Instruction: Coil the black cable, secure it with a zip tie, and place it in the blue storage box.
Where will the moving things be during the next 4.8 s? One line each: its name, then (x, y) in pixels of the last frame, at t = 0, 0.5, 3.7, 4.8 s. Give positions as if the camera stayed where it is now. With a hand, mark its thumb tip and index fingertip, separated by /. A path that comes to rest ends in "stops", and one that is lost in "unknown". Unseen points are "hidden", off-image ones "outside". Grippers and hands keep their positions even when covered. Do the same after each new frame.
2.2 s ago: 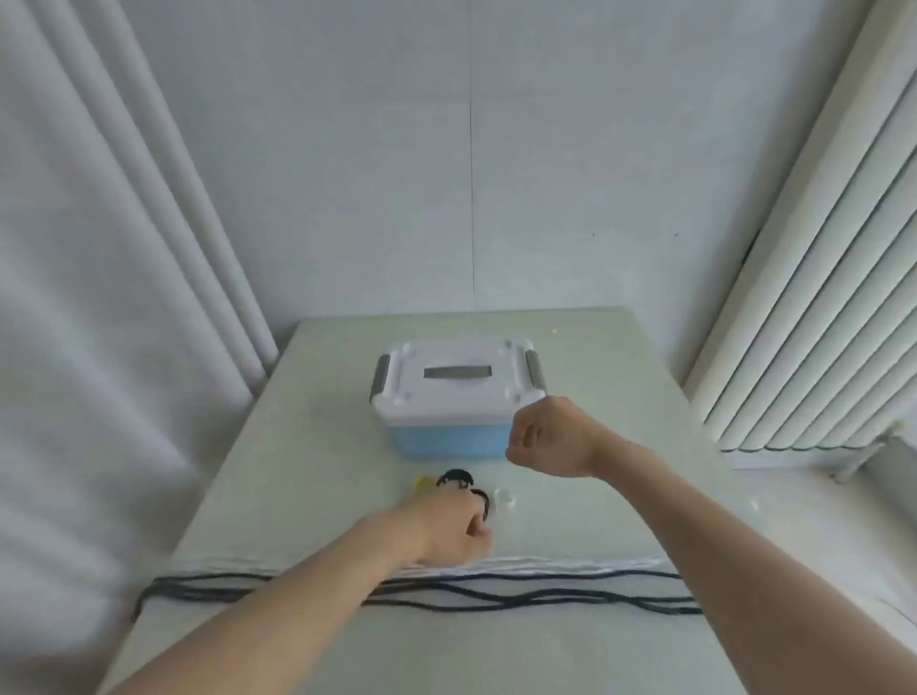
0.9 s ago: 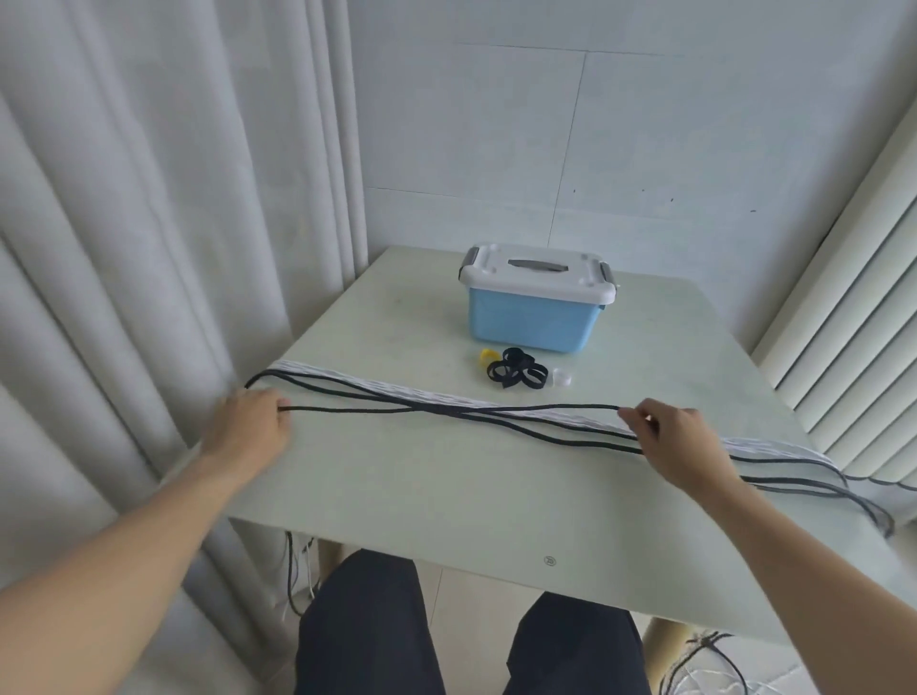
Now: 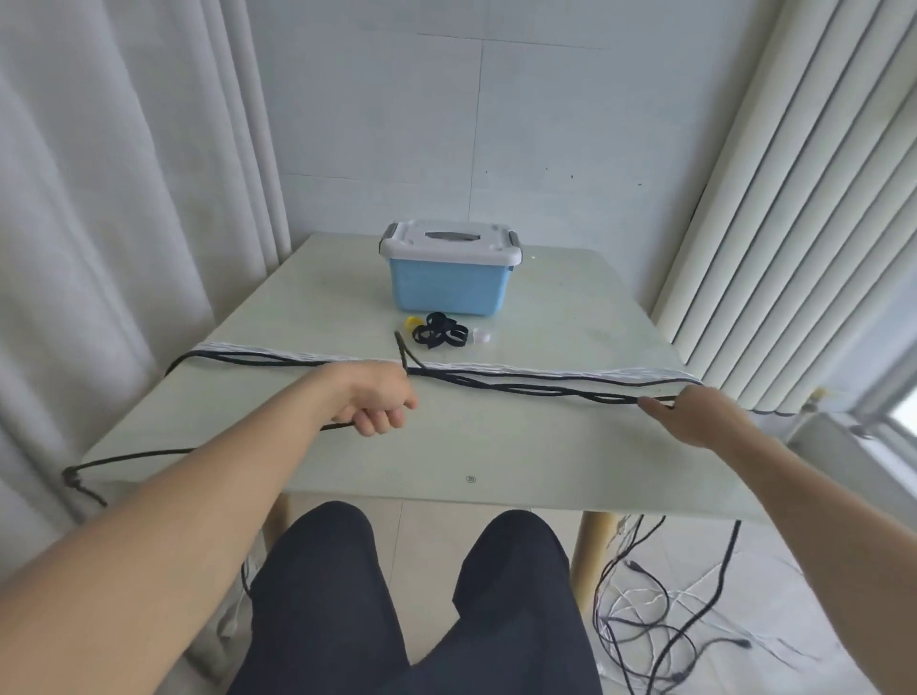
black USB cable: (502, 385) (552, 394) (699, 433) (537, 461)
left hand: (405, 406)/(410, 408) (421, 386)/(425, 407) (400, 343)/(425, 351) (523, 439)/(542, 473)
right hand: (641, 398)/(684, 430) (762, 438)/(772, 442) outside (517, 461)/(524, 475)

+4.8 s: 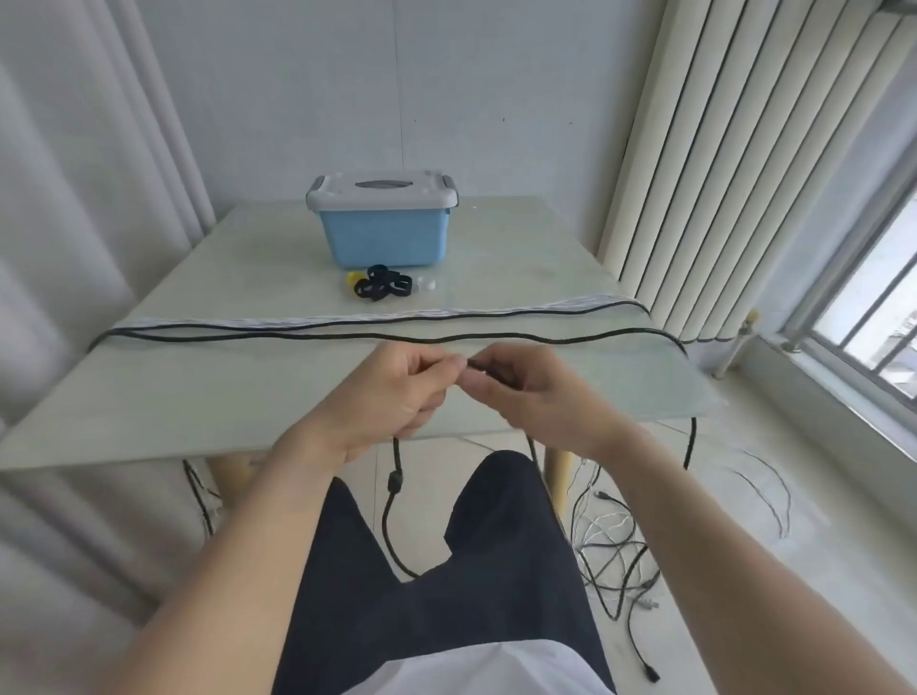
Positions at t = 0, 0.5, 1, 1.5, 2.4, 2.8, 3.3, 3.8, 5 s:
black USB cable: (473, 367) (534, 302) (417, 363) (411, 393) (367, 455) (427, 407) (416, 438) (446, 449) (433, 423)
left hand: (463, 356)/(485, 387) (427, 409)/(424, 445) (287, 363)/(326, 328) (266, 342)/(313, 333) (353, 328)/(379, 338) (444, 359)/(466, 379) (453, 389)/(479, 425) (481, 392)/(449, 456) (391, 388)/(383, 419)
right hand: (459, 378)/(469, 393) (597, 262)/(588, 275) (507, 385)/(503, 397) (496, 438)/(491, 451) (469, 459)/(450, 481) (453, 435)/(469, 447) (444, 407)/(481, 439) (466, 356)/(433, 401) (447, 412)/(447, 397)

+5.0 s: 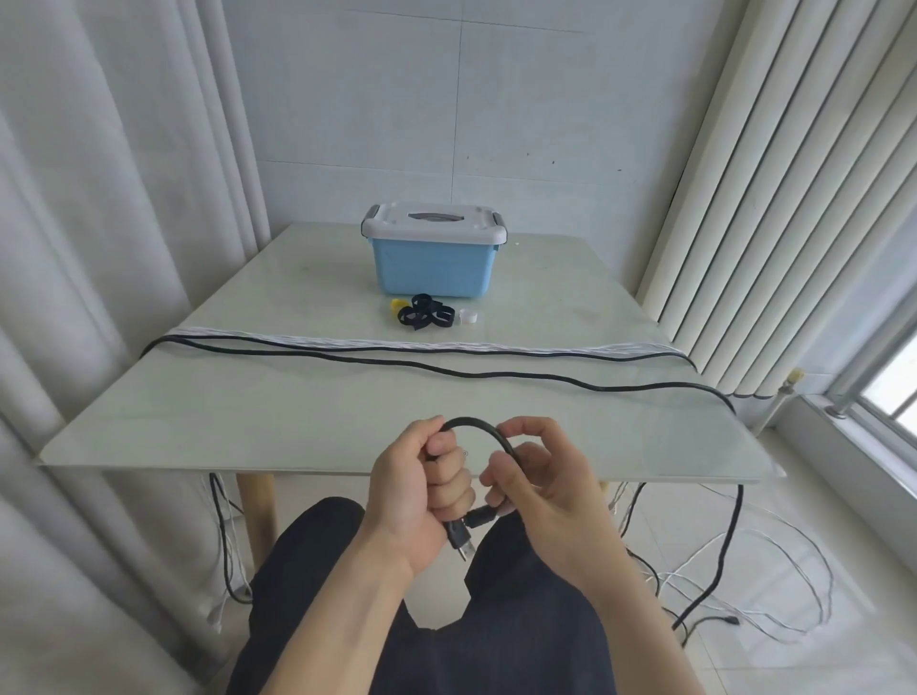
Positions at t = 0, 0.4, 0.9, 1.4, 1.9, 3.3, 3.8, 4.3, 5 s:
black USB cable: (480, 466) (410, 401) (434, 465) (472, 527) (486, 518) (459, 518) (473, 526) (478, 510) (380, 441)
left hand: (439, 423)/(432, 457) (333, 380)/(357, 390) (431, 428)/(448, 436) (469, 476)/(455, 507) (467, 464)/(476, 498) (465, 499)/(479, 522) (456, 466)/(450, 506) (459, 465)/(472, 501) (322, 430)/(337, 441)
right hand: (495, 456)/(497, 440) (545, 465)/(543, 477) (495, 510)/(493, 554) (482, 481)/(477, 504) (520, 450)/(510, 505) (511, 474)/(511, 528) (496, 476)/(483, 494) (516, 455)/(522, 485) (520, 499)/(524, 496)

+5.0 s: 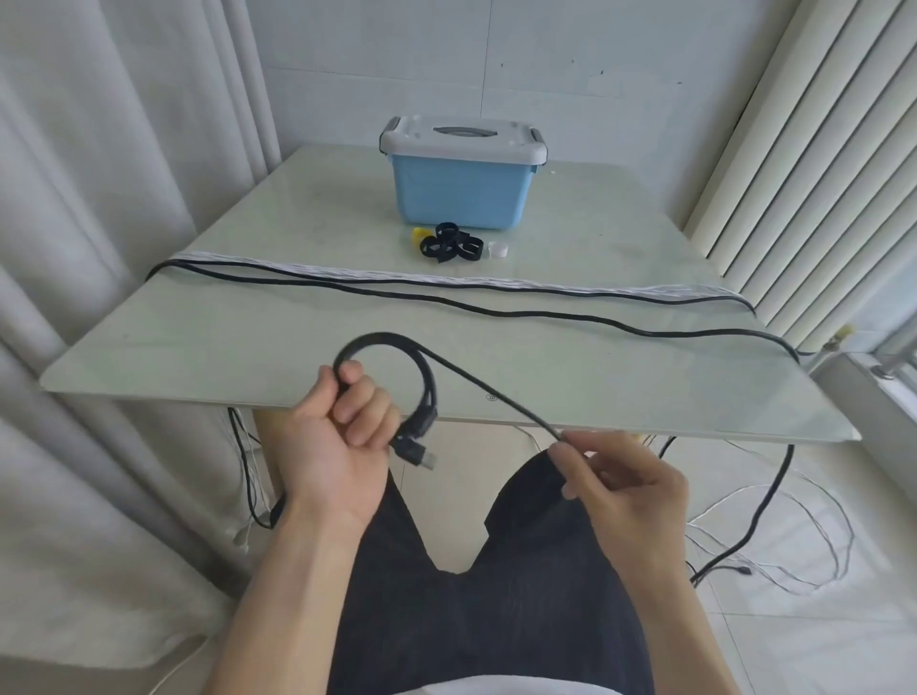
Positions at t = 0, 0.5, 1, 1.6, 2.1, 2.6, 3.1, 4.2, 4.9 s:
black USB cable: (401, 380) (421, 394) (497, 491) (517, 482) (551, 373) (481, 257) (513, 205) (524, 303) (509, 410)
left hand: (336, 365)/(353, 377) (413, 377)/(429, 377) (510, 452)/(510, 489) (509, 413)/(493, 465) (516, 315)/(508, 354) (410, 233)/(434, 247) (524, 181)/(531, 201) (533, 250)/(526, 279) (468, 353)/(490, 385)
right hand: (557, 450)/(563, 448) (486, 527)/(489, 548) (513, 482)/(516, 473) (553, 411)/(532, 477) (595, 344)/(560, 369) (625, 328)/(621, 344) (545, 243)/(561, 256) (531, 255)/(555, 264) (550, 345)/(531, 410)

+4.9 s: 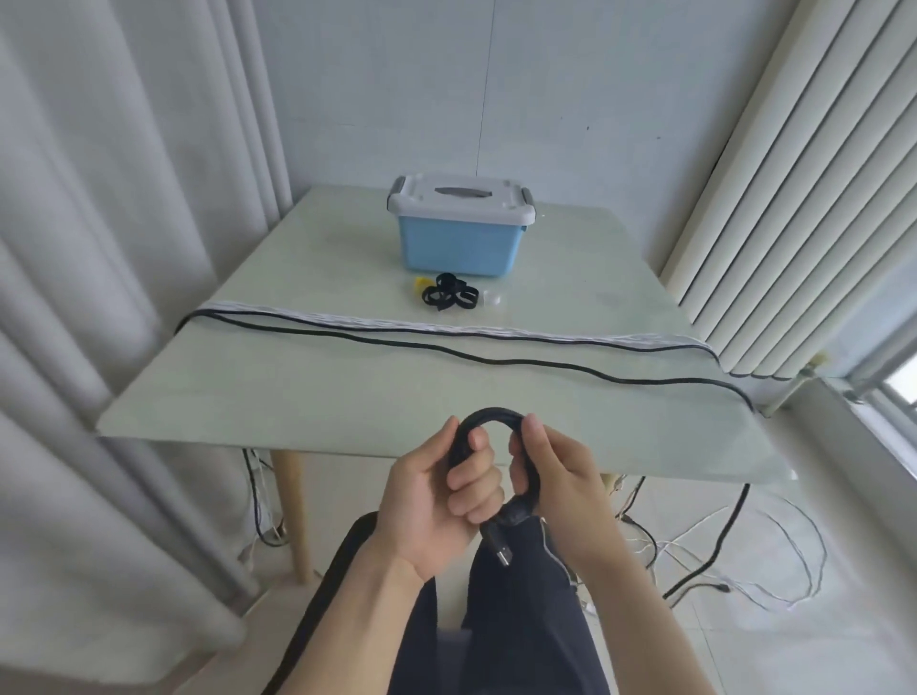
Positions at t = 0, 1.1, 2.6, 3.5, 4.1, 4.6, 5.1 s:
black USB cable: (497, 466) (427, 456) (475, 529) (494, 567) (493, 543) (510, 548) (411, 513)
left hand: (464, 417)/(482, 448) (385, 416)/(400, 429) (427, 482)/(440, 495) (493, 497)/(506, 558) (482, 482)/(480, 522) (490, 487)/(479, 531) (381, 474)/(367, 504)
right hand: (530, 413)/(515, 465) (516, 534)/(532, 565) (512, 560)/(513, 572) (496, 527)/(518, 524) (530, 494)/(514, 544) (535, 477)/(546, 555) (557, 563)/(559, 556)

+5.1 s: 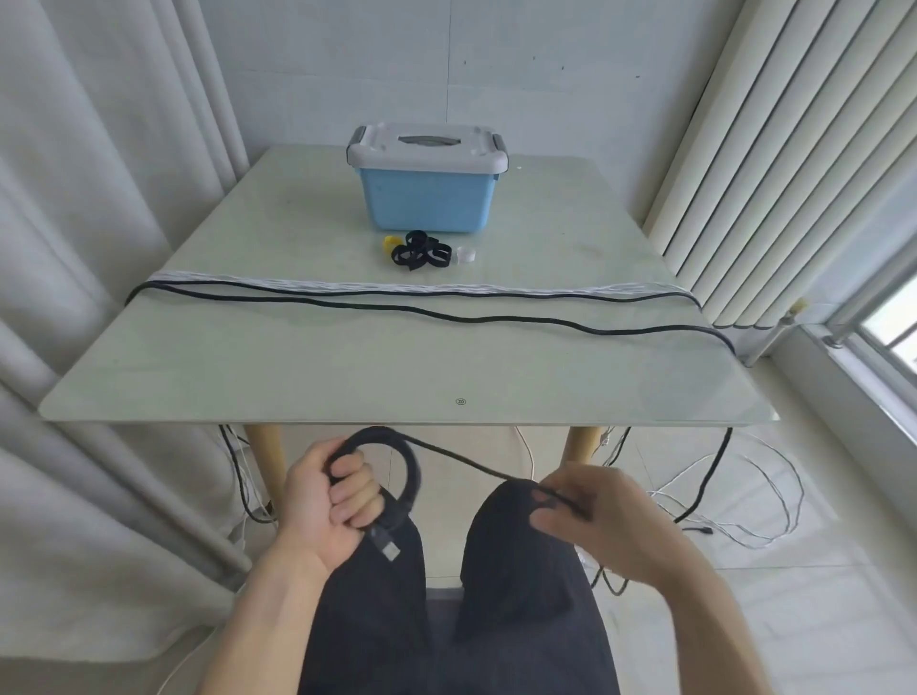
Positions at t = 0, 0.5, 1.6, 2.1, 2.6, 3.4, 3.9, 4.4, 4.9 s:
black USB cable: (384, 477) (354, 485) (457, 538) (476, 525) (399, 493) (447, 555) (429, 514) (318, 508) (398, 494)
left hand: (352, 440)/(337, 471) (310, 488)/(311, 491) (455, 482)/(434, 532) (458, 469)/(484, 513) (357, 476)/(356, 497) (471, 519)/(478, 553) (407, 450)/(397, 496) (272, 488)/(288, 488) (426, 488)/(420, 524)
right hand: (537, 517)/(539, 510) (497, 562)/(507, 586) (479, 483)/(455, 509) (482, 453)/(481, 508) (486, 496)/(491, 512) (475, 529)/(477, 514) (497, 493)/(497, 528) (469, 553)/(472, 568) (455, 514)/(450, 510)

